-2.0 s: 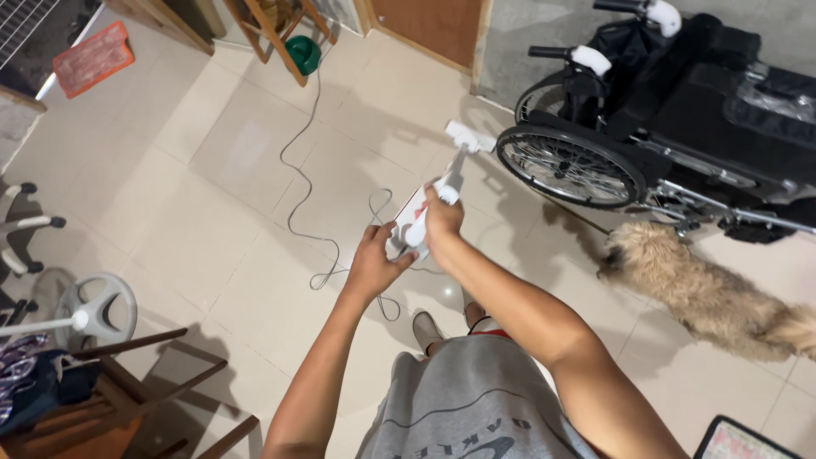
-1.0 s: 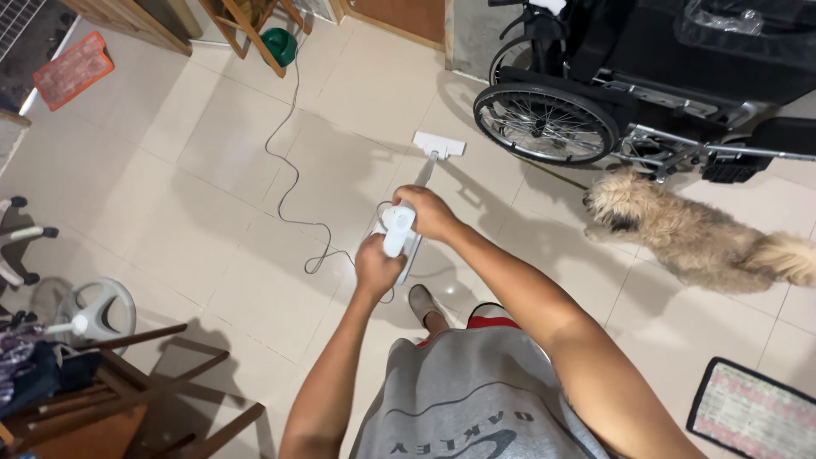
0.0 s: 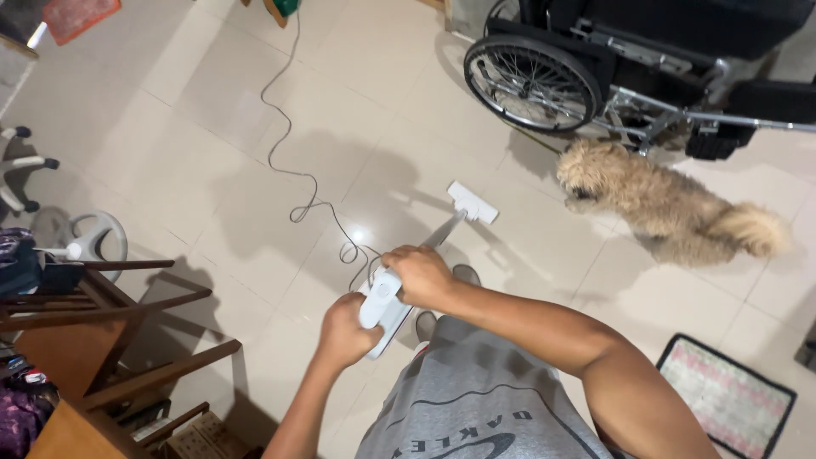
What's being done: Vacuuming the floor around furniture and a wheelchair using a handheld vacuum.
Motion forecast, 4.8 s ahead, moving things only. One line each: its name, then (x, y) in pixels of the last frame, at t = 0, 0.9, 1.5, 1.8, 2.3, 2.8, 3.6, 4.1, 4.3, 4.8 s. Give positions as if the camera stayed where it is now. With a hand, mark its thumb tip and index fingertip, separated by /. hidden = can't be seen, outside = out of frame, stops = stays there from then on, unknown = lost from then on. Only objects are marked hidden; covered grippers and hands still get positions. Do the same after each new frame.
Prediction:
white stick vacuum cleaner: (398, 288) (405, 284) (403, 274) (450, 268) (543, 276) (526, 272) (645, 229) (737, 208) (746, 220) (776, 280)
long grey power cord: (306, 207) (306, 207) (306, 207) (306, 207) (306, 207) (306, 207) (306, 207) (435, 196) (430, 192) (425, 200)
left hand: (374, 327)/(371, 312) (377, 321)/(377, 307) (369, 303)/(372, 287) (409, 292)/(411, 276) (502, 297)/(503, 284) (491, 294)/(490, 278) (626, 266)/(620, 260) (679, 266)/(673, 253) (606, 248)/(619, 240) (558, 242)/(565, 235)
right hand: (397, 286)/(386, 266) (412, 289)/(408, 272) (413, 279)/(414, 263) (456, 274)/(460, 257) (541, 284)/(549, 269) (525, 265)/(527, 254) (653, 223)/(660, 215) (714, 209)/(716, 219) (715, 243)/(728, 245) (763, 312)/(780, 297)

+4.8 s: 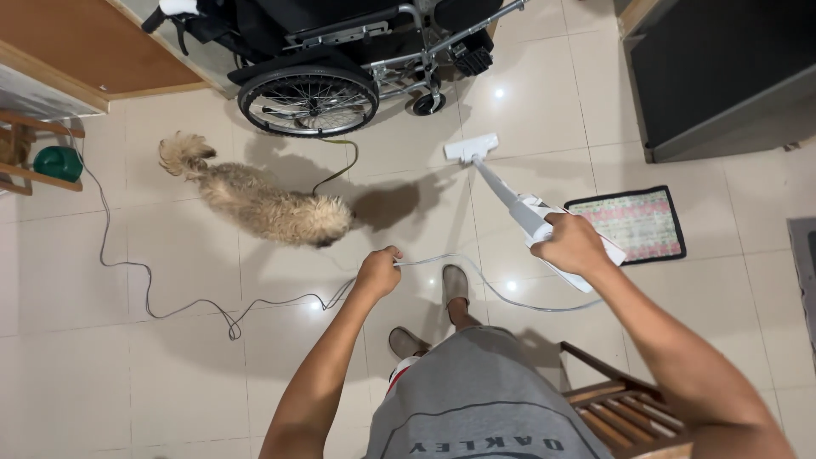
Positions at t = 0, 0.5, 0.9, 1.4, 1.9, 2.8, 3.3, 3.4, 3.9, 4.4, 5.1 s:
white stick vacuum cleaner: (533, 219) (518, 215) (499, 214) (500, 216) (459, 201) (386, 248) (384, 235) (391, 223) (434, 159) (446, 126) (434, 132)
long grey power cord: (255, 303) (251, 301) (247, 296) (247, 301) (246, 302) (229, 333) (245, 316) (255, 305) (280, 290) (223, 273) (303, 254)
left hand: (395, 267)/(398, 256) (394, 267)/(397, 258) (386, 268)/(390, 257) (387, 268)/(387, 259) (376, 273)/(377, 262) (369, 297)/(360, 269) (352, 277)/(355, 264) (358, 264)/(361, 250) (409, 202)/(408, 191) (406, 172)/(404, 159) (357, 182)/(362, 177)
right hand: (537, 249)/(544, 228) (526, 244)/(530, 225) (513, 248)/(527, 224) (517, 252)/(518, 232) (464, 230)/(471, 217) (370, 248)/(366, 247) (384, 240)/(372, 254) (389, 224)/(376, 241) (425, 170)/(414, 186) (455, 115)/(447, 127) (456, 108)/(447, 116)

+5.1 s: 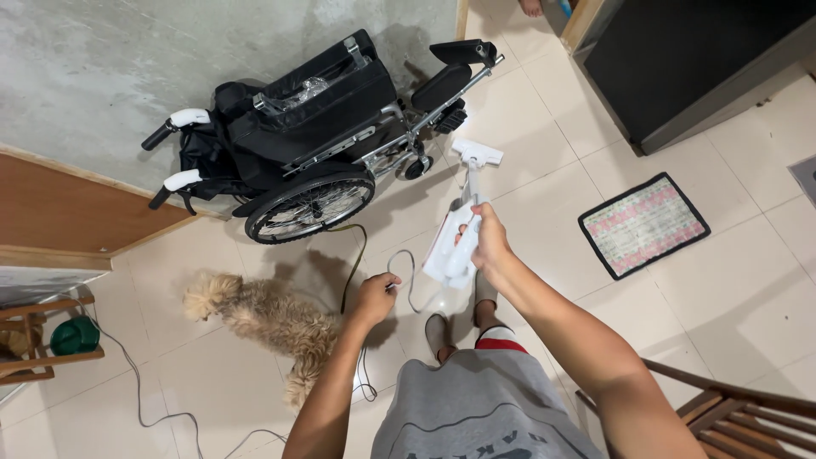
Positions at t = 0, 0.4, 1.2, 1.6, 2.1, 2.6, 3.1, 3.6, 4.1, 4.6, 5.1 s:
white stick vacuum cleaner: (459, 232) (454, 202) (405, 222) (417, 197) (486, 162) (536, 119) (519, 123) (496, 134) (522, 123) (511, 142) (494, 168)
long grey power cord: (361, 376) (380, 360) (381, 330) (385, 178) (416, 251) (437, 168) (442, 179) (454, 117) (461, 115) (450, 118) (471, 137)
left hand: (394, 288)/(397, 282) (425, 274)/(408, 251) (373, 268)/(371, 248) (383, 233)/(385, 211) (450, 206)/(439, 176) (444, 199)/(441, 186) (458, 193)/(448, 175) (467, 171)/(460, 142) (480, 159)/(464, 135) (478, 175)/(461, 139) (462, 200)/(463, 181)
right hand: (475, 208)/(467, 214) (471, 182)/(463, 183) (395, 222)/(380, 232) (408, 192)/(398, 201) (493, 149)/(483, 160) (551, 101)/(541, 113) (538, 111)/(521, 121) (510, 134)/(490, 139) (540, 118)/(526, 121) (528, 133)/(512, 139) (502, 163)/(482, 170)

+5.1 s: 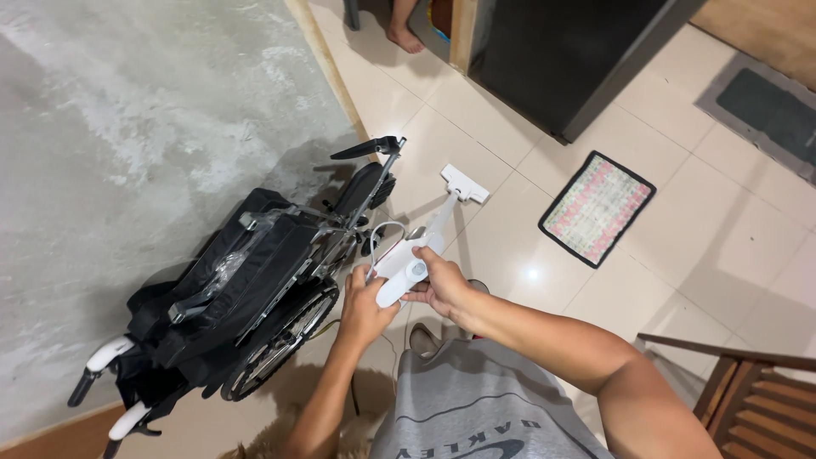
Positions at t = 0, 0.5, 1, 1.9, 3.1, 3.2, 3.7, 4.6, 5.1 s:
white stick vacuum cleaner: (413, 255) (447, 206) (435, 238) (432, 283) (408, 307) (416, 299) (469, 262) (354, 327) (330, 347)
long grey power cord: (376, 235) (391, 340) (402, 238) (389, 363) (406, 367) (405, 370) (415, 352) (374, 368) (302, 347)
left hand: (396, 303)/(388, 282) (437, 252)/(424, 234) (417, 281)/(410, 258) (410, 317)/(405, 302) (389, 350)/(386, 326) (401, 342)/(398, 319) (457, 299)/(445, 286) (335, 357)/(321, 352) (321, 379)/(307, 373)
right hand: (417, 249)/(403, 259) (453, 205)/(442, 215) (435, 236)/(422, 244) (428, 289)/(426, 279) (409, 318)/(400, 302) (419, 309)/(411, 295) (475, 270)/(466, 258) (350, 324)/(336, 313) (324, 348)/(313, 338)

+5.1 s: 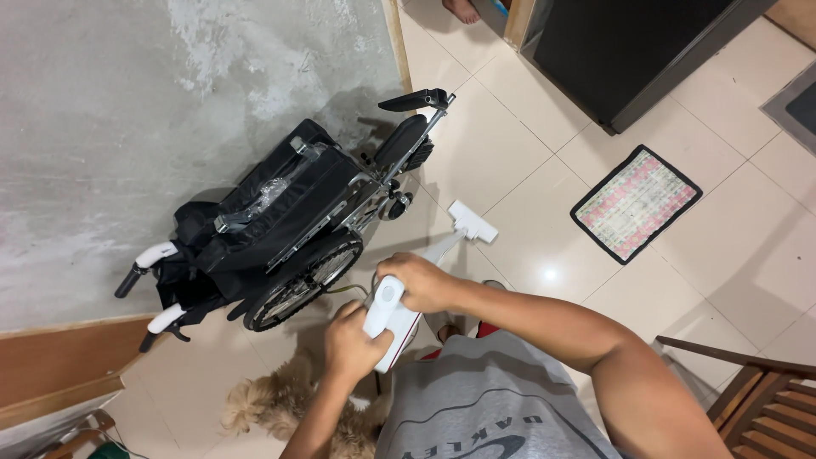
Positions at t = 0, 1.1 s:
white stick vacuum cleaner: (398, 298) (485, 309)
long grey power cord: (370, 296) outside
left hand: (387, 328)/(373, 322) (479, 345)/(466, 333)
right hand: (393, 298)/(383, 287) (479, 308)/(465, 300)

